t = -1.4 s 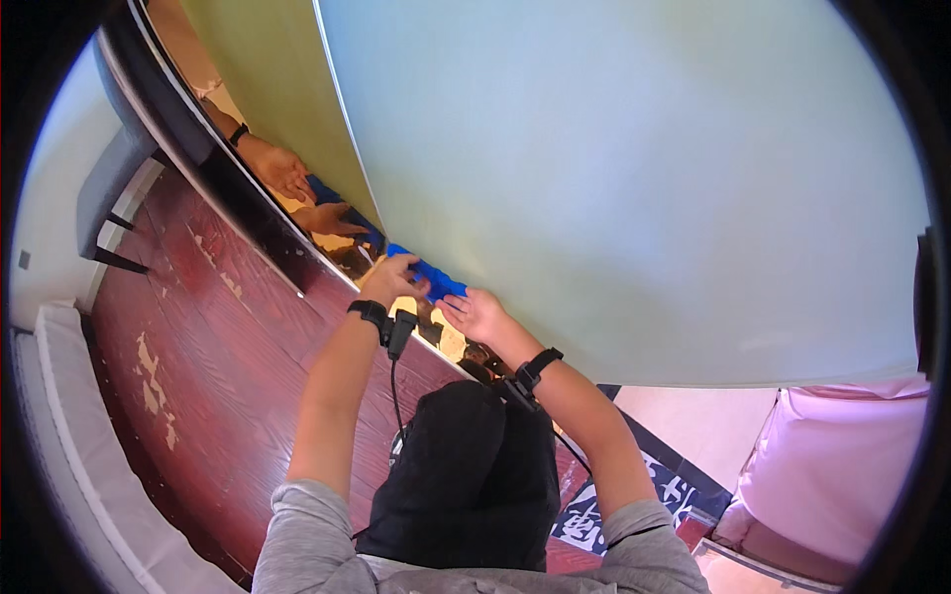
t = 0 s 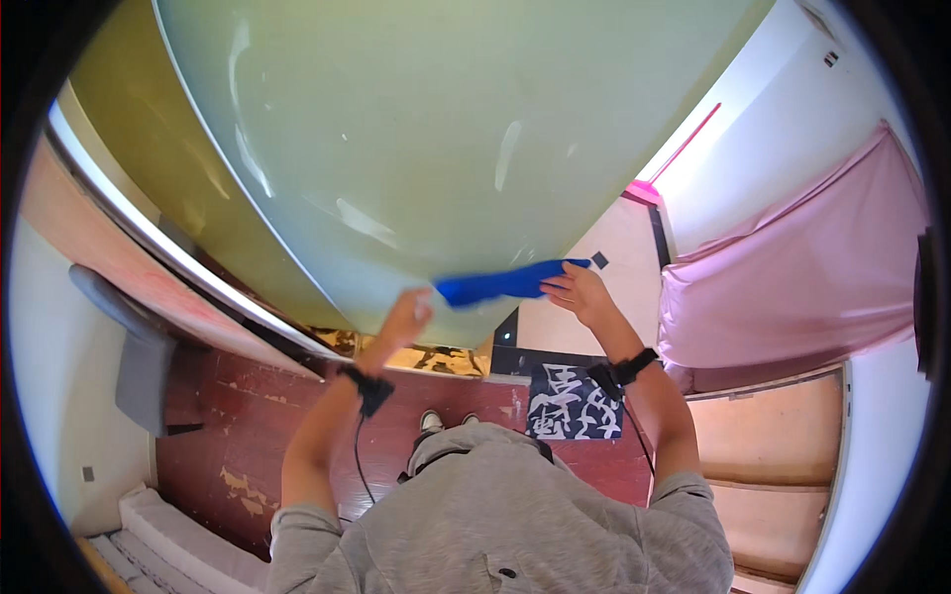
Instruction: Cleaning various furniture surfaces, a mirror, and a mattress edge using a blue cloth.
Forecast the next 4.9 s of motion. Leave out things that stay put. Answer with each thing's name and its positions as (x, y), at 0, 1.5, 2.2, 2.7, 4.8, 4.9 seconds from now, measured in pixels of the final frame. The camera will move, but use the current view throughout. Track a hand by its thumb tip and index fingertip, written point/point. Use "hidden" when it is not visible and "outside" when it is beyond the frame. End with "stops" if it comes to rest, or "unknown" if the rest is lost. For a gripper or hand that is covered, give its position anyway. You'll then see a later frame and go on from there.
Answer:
blue cleaning cloth: (505, 282) (515, 292) (508, 305) (493, 346) (481, 376) (479, 373)
left hand: (430, 310)/(427, 290) (580, 532)/(573, 521) (627, 525)/(617, 519) (548, 487)/(546, 484) (486, 398)/(479, 390) (486, 396)/(478, 388)
right hand: (567, 250)/(551, 264) (500, 303)/(507, 293) (501, 314)/(501, 302) (493, 345)/(488, 337) (495, 376)/(488, 371) (492, 375)/(484, 369)

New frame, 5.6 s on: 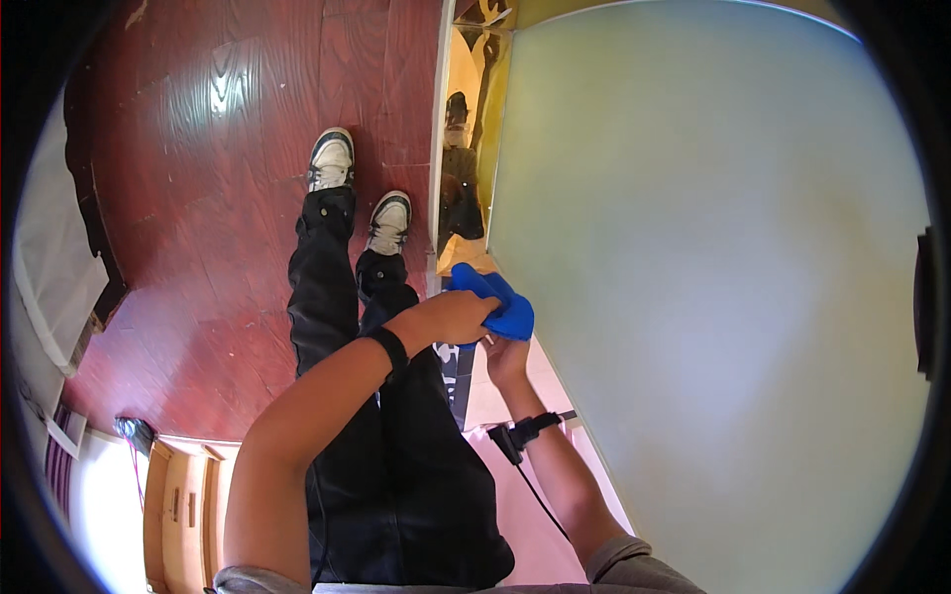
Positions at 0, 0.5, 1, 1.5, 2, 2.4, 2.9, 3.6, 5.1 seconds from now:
blue cleaning cloth: (501, 303) (463, 251) (454, 181) (480, 34) outside hidden hidden outside hidden
left hand: (487, 340)/(491, 309) (437, 256)/(446, 241) (423, 167)/(431, 160) (454, 11)/outside unknown
right hand: (520, 307)/(503, 293) (492, 283)/(474, 285) (495, 195)/(489, 204) (533, 45)/(527, 47) (751, 26)/(743, 22) unknown

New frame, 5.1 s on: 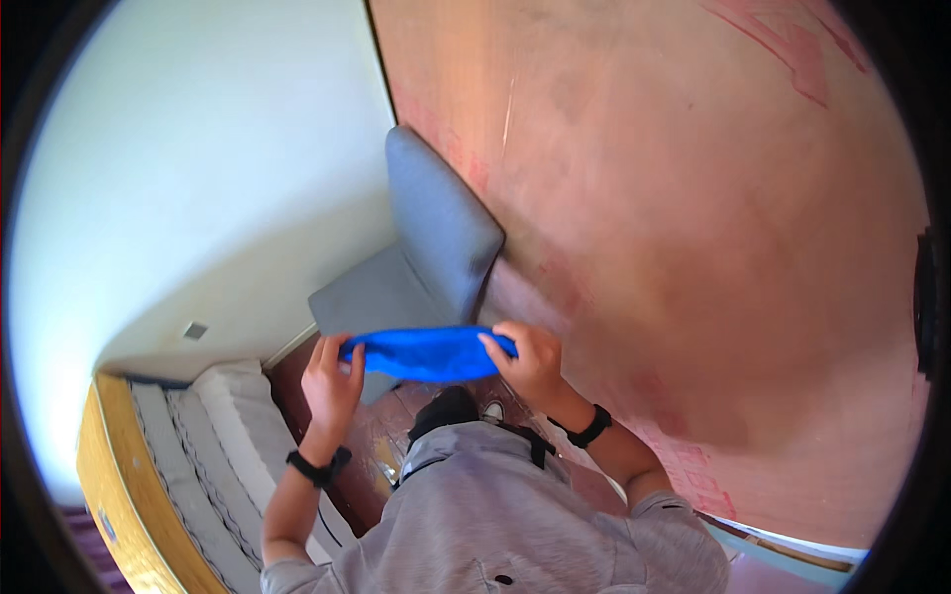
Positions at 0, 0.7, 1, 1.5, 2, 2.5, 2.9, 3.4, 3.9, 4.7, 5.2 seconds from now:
blue cleaning cloth: (425, 352) (464, 249) (460, 255) (428, 218) (427, 219) (480, 290) (457, 330) (454, 344) (465, 262) (420, 308) (393, 185)
left hand: (358, 348)/(350, 342) (442, 217)/(446, 196) (438, 261)/(457, 215) (398, 194)/(414, 181) (401, 209)/(411, 184) (452, 303)/(471, 293) (433, 331)/(448, 344) (437, 340)/(448, 353) (439, 221)/(455, 214) (406, 292)/(416, 291) (377, 169)/(383, 162)
right hand: (480, 343)/(489, 334) (464, 295)/(479, 272) (462, 291)/(473, 270) (410, 234)/(417, 212) (423, 241)/(428, 220) (461, 308)/(493, 319) (448, 339)/(473, 334) (448, 352)/(470, 346) (472, 286)/(478, 283) (427, 337)/(429, 327) (407, 222)/(397, 204)

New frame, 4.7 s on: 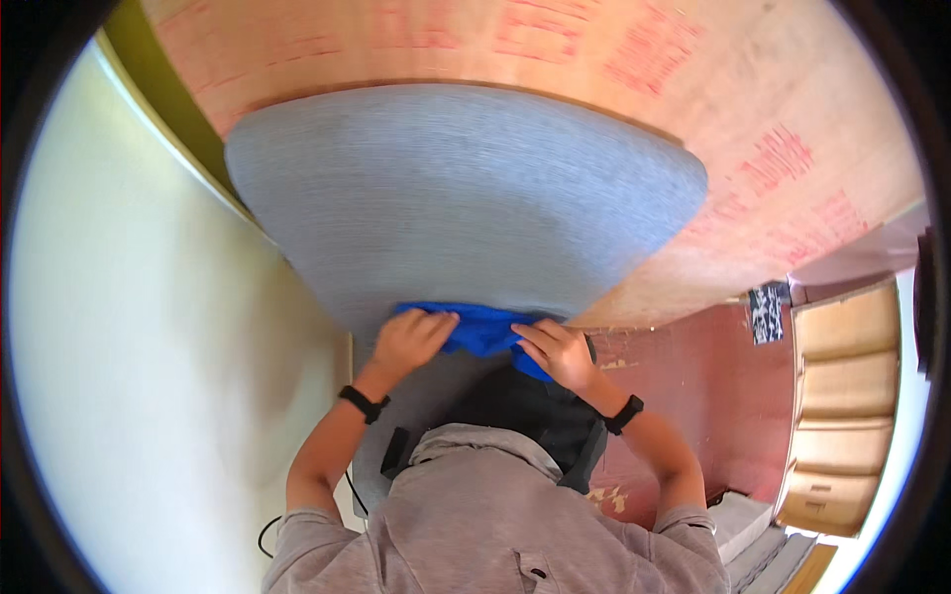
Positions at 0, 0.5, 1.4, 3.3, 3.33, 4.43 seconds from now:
blue cleaning cloth: (478, 328) (339, 125) (274, 235) (383, 318) (383, 323) (342, 156)
left hand: (437, 333)/(452, 317) (246, 171)/(257, 123) (184, 191)/(182, 159) (344, 314)/(328, 291) (348, 320)/(333, 297) (248, 125)/(236, 89)
right hand: (524, 345)/(517, 331) (461, 166)/(428, 125) (366, 231)/(345, 195) (406, 344)/(384, 330) (405, 348)/(384, 334) (398, 162)/(388, 108)

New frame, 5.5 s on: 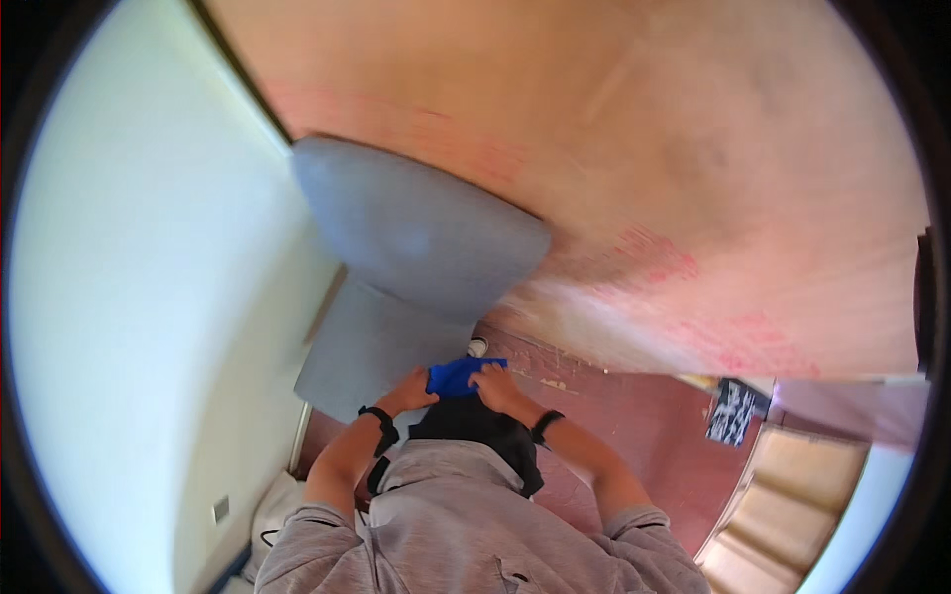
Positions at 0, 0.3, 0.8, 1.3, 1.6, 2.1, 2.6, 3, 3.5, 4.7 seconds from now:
blue cleaning cloth: (459, 374) (446, 417) (385, 398) (337, 330) (367, 370) (402, 360) (398, 346) (351, 313) (322, 377) (346, 397)
left hand: (434, 397)/(428, 378) (439, 444)/(423, 415) (391, 426)/(366, 412) (359, 373)/(329, 355) (359, 395)/(350, 384) (445, 407)/(438, 395) (426, 374)/(407, 353) (356, 338)/(341, 324) (327, 388)/(308, 384) (364, 420)/(352, 421)
right hand: (476, 389)/(471, 386) (473, 421)/(466, 417) (398, 379)/(396, 378) (354, 368)/(345, 367) (363, 338)/(360, 336) (459, 355)/(444, 349) (421, 356)/(404, 344) (358, 321)/(348, 302) (350, 393)/(331, 377) (395, 432)/(367, 420)

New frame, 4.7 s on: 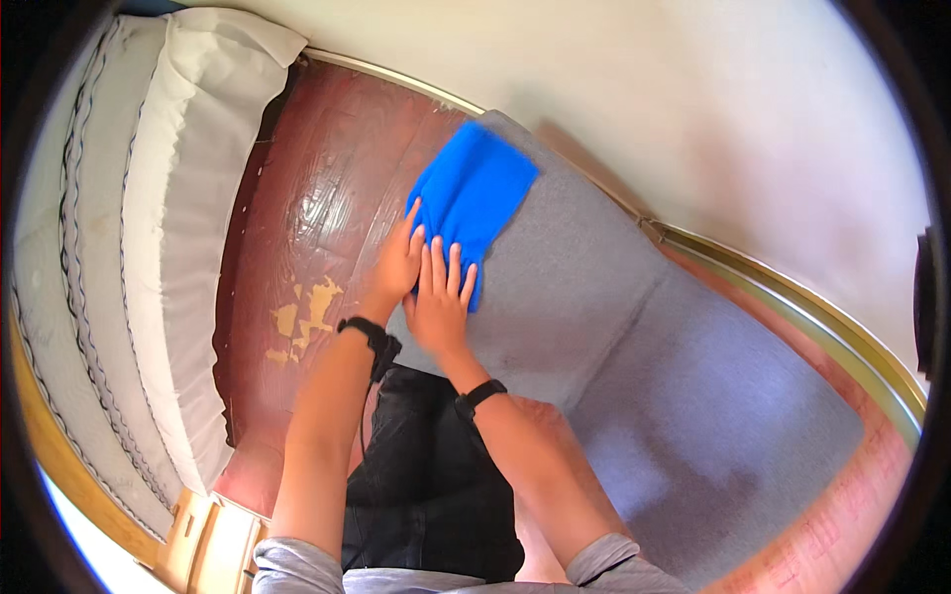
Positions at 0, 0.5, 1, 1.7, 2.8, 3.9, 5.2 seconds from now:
blue cleaning cloth: (467, 200) (440, 291) (549, 334) (415, 300) (414, 353) (377, 292) (422, 236)
left hand: (422, 230)/(416, 200) (458, 317)/(453, 286) (506, 363)/(527, 336) (391, 362)/(372, 328) (400, 479)/(402, 465) (334, 485)/(336, 475) (409, 429)/(359, 427)
right hand: (406, 292)/(427, 246) (480, 349)/(473, 327) (513, 383)/(544, 359) (443, 358)/(417, 336) (459, 366)/(427, 354) (395, 303)/(402, 277) (415, 248)/(424, 241)

